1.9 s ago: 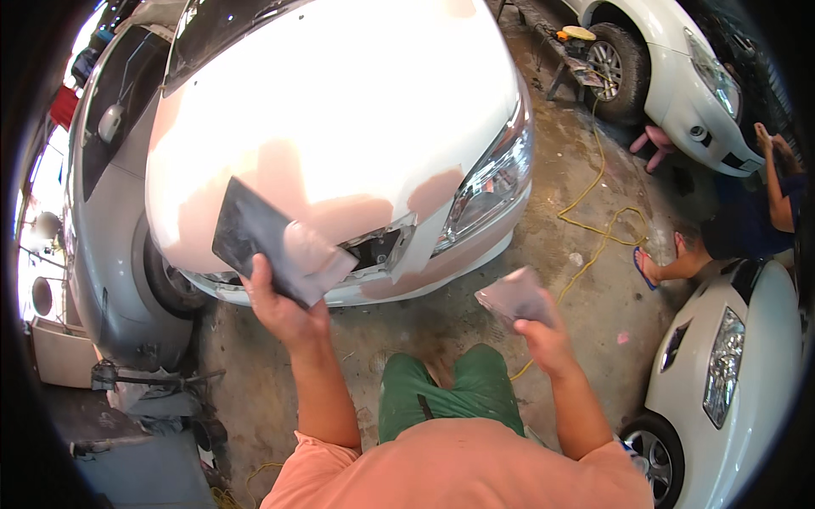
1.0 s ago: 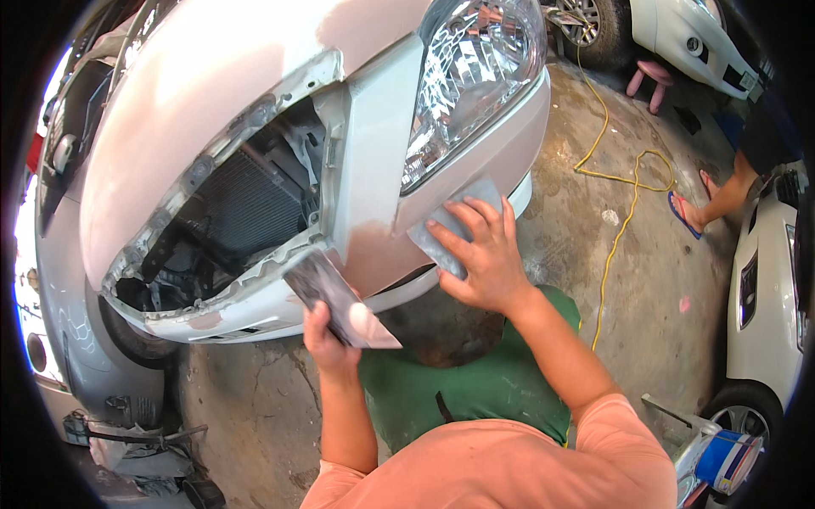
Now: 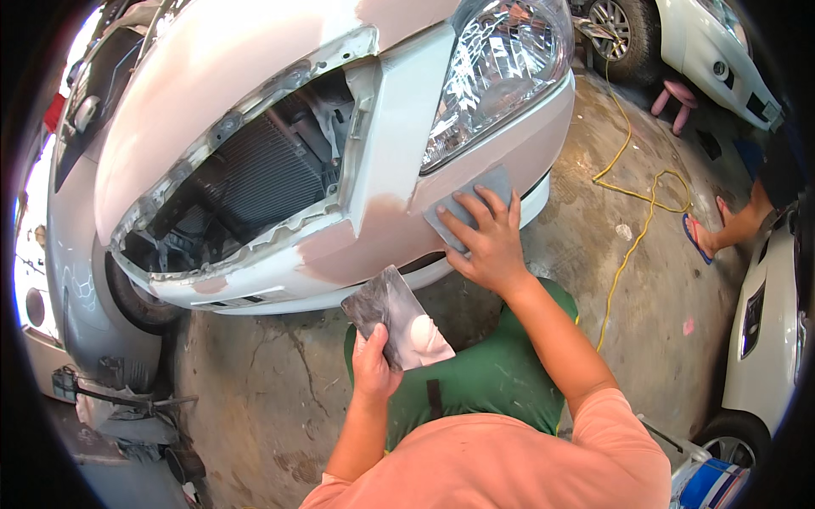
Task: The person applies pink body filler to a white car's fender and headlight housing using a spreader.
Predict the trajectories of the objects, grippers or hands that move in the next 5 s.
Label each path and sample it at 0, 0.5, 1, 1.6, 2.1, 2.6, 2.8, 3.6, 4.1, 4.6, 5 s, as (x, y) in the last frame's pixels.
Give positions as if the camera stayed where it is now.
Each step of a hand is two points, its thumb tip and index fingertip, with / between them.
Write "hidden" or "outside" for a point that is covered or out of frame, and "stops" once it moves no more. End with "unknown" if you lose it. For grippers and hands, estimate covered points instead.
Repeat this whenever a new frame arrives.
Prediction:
dark metal filler mixing plate: (396, 319) (352, 278) (322, 285) (352, 317) (358, 313) (350, 314) (343, 314) (399, 278) (376, 259) (313, 268) (378, 338)
light grey filler spreader: (469, 210) (468, 261) (444, 283) (465, 198) (457, 222) (454, 230) (448, 238) (476, 296) (507, 276) (495, 252) (480, 179)
left hand: (377, 324)/(379, 300) (340, 295)/(327, 271) (320, 308)/(297, 287) (345, 333)/(332, 312) (346, 330)/(337, 310) (338, 329)/(330, 307) (326, 330)/(324, 306) (378, 282)/(376, 263) (367, 271)/(360, 240) (309, 287)/(296, 259) (365, 333)/(368, 311)
right hand: (451, 247)/(442, 213) (453, 307)/(444, 268) (444, 324)/(429, 289) (447, 233)/(440, 194) (426, 248)/(430, 211) (417, 252)/(427, 217) (417, 259)/(425, 224) (472, 353)/(465, 292) (503, 335)/(483, 296) (488, 297)/(481, 261) (470, 221)/(461, 182)

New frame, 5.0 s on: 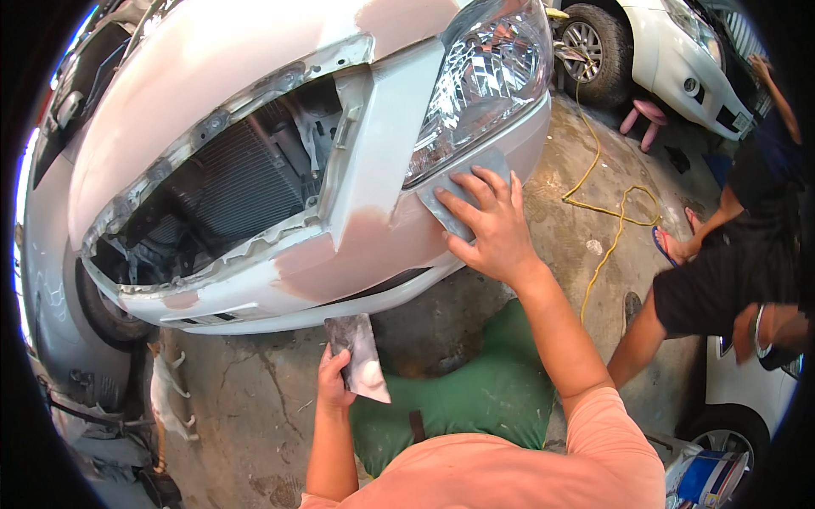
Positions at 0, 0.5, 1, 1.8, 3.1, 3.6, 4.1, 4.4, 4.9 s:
dark metal filler mixing plate: (357, 356) (354, 361) (355, 357) (351, 365) (371, 323) (408, 268) (392, 275) (311, 314) (354, 358)
light grey filler spreader: (463, 193) (470, 191) (482, 176) (497, 185) (505, 281) (525, 286) (473, 302) (476, 295) (478, 249)
left hand: (344, 352)/(346, 329) (345, 360)/(350, 345) (344, 355)/(351, 345) (342, 363)/(349, 348) (357, 330)/(353, 307) (402, 285)/(381, 254) (389, 309)/(345, 282) (299, 341)/(270, 312) (342, 366)/(332, 350)
right hand: (452, 235)/(444, 196) (461, 234)/(451, 197) (470, 223)/(463, 187) (483, 219)/(483, 181) (525, 293)/(504, 259) (518, 310)/(504, 288) (488, 329)/(460, 317) (500, 298)/(471, 278) (468, 278)/(479, 230)

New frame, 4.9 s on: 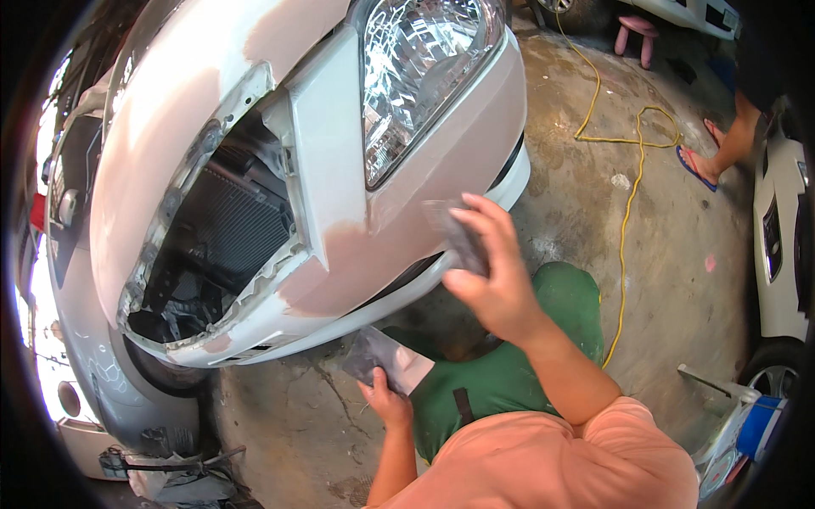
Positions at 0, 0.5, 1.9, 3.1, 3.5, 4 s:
dark metal filler mixing plate: (386, 360) (391, 362) (387, 362) (372, 342) (340, 317) (364, 300)
light grey filler spreader: (460, 235) (418, 221) (420, 250) (450, 215) (440, 257) (421, 302)
left hand: (375, 371)/(364, 357) (379, 370)/(372, 357) (375, 372)/(366, 357) (358, 357)/(345, 336) (332, 339)/(318, 318) (357, 328)/(342, 309)
right hand: (455, 270)/(457, 214) (391, 250)/(397, 209) (390, 278)/(395, 240) (435, 248)/(443, 207) (433, 295)/(428, 259) (448, 349)/(421, 317)

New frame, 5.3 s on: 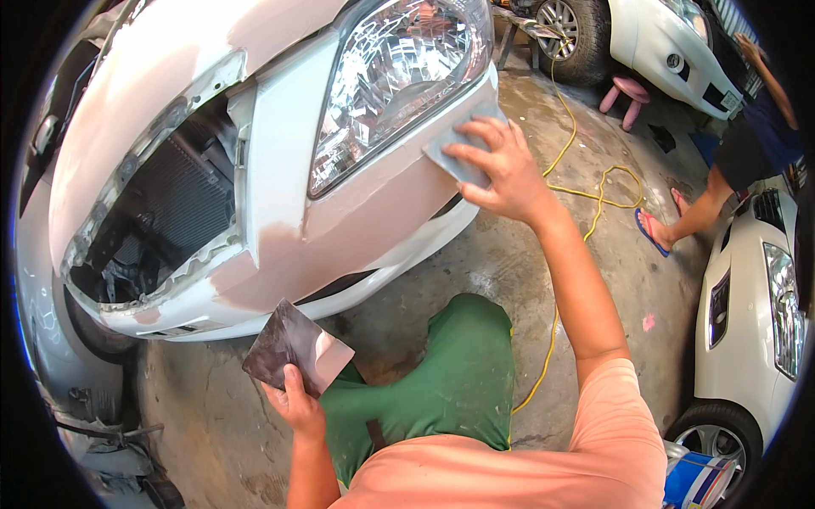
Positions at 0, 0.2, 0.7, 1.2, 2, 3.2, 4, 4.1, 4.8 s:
dark metal filler mixing plate: (297, 350) (302, 348) (302, 350) (300, 354) (312, 352) (309, 323) (331, 297) (327, 300) (289, 320)
light grey filler spreader: (463, 145) (468, 130) (481, 132) (499, 109) (477, 129) (451, 272) (384, 325) (393, 338) (419, 307)
left hand: (285, 369)/(275, 346) (290, 368)/(281, 345) (290, 370)/(281, 348) (288, 374)/(280, 353) (301, 372)/(292, 351) (291, 337)/(289, 316) (324, 319)/(318, 292) (318, 320)/(309, 294) (286, 339)/(272, 317)
right hand: (465, 183)/(450, 151) (468, 168)/(455, 137) (484, 163)/(473, 130) (491, 138)/(492, 101) (465, 159)/(476, 122) (463, 283)/(450, 248) (405, 354)/(372, 346) (405, 367)/(373, 361) (428, 331)/(398, 320)

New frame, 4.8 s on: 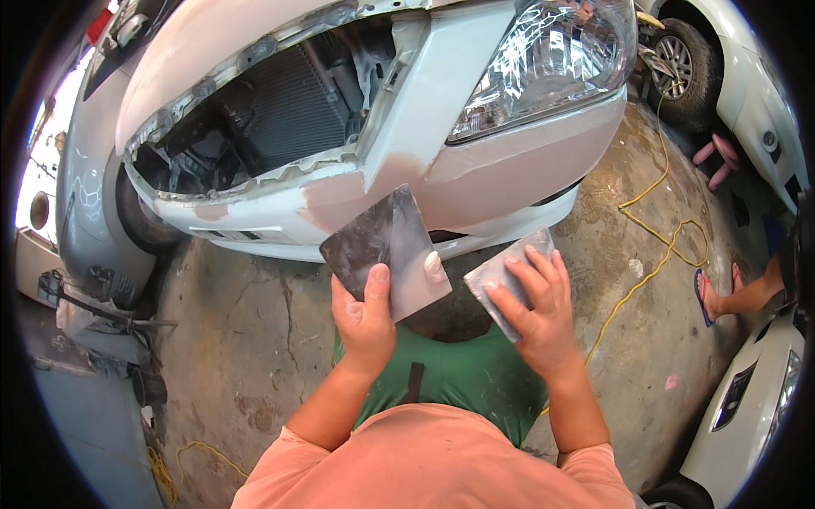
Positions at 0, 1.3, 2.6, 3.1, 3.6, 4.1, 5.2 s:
dark metal filler mixing plate: (386, 253) (423, 328) (385, 329) (400, 334) (430, 317) (396, 332) (427, 321)
light grey filler spreader: (512, 280) (426, 222) (407, 192) (415, 207) (393, 211) (407, 204) (375, 222)
left hand: (378, 271)/(367, 245) (427, 308)/(429, 299) (409, 308)/(420, 300) (422, 314)/(432, 307) (422, 313)/(434, 303) (422, 312)/(433, 303) (421, 313)/(426, 296)
right hand: (508, 307)/(491, 286) (416, 247)/(408, 207) (404, 213)/(405, 172) (412, 227)/(405, 185) (386, 224)/(376, 193) (397, 222)/(387, 190) (359, 243)/(352, 217)

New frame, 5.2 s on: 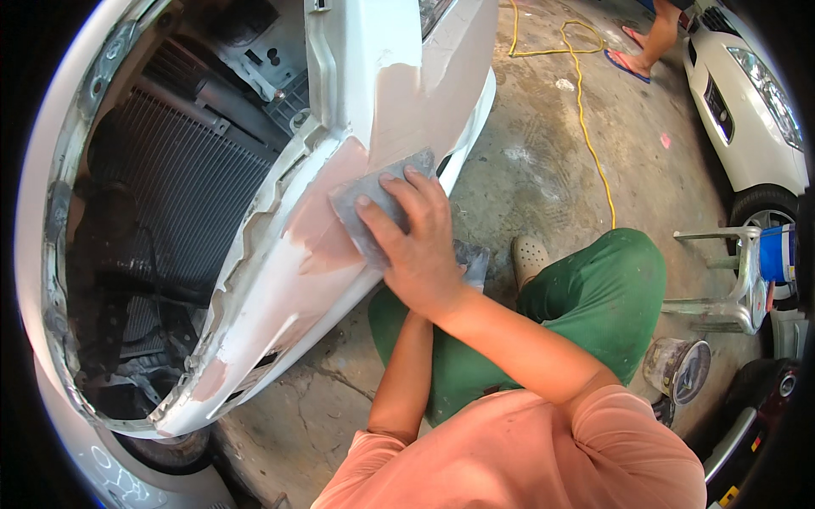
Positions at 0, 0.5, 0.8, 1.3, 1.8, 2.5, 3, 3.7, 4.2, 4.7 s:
dark metal filler mixing plate: (472, 267) (463, 278) (466, 271) (465, 276) (464, 275) (523, 192) (337, 149) (320, 67) (312, 82) (309, 74)
light grey filler spreader: (379, 206) (439, 131) (385, 221) (407, 99) (374, 247) (626, 212) (544, 207) outside outside outside
left hand: (464, 266)/(449, 251) (459, 266)/(450, 257) (469, 264)/(464, 247) (462, 269)/(456, 260) (459, 272)/(439, 252) (502, 192)/(493, 163) (324, 184)/(281, 140) (289, 52)/(293, 36) (276, 67)/(276, 54) (275, 60)/(275, 49)
right hand: (379, 247)/(356, 222) (434, 172)/(428, 113) (397, 248)/(371, 218) (423, 134)/(387, 91) (389, 270)/(358, 250) (623, 255)/(605, 223) (563, 243)/(537, 207) outside outside (486, 6)/outside

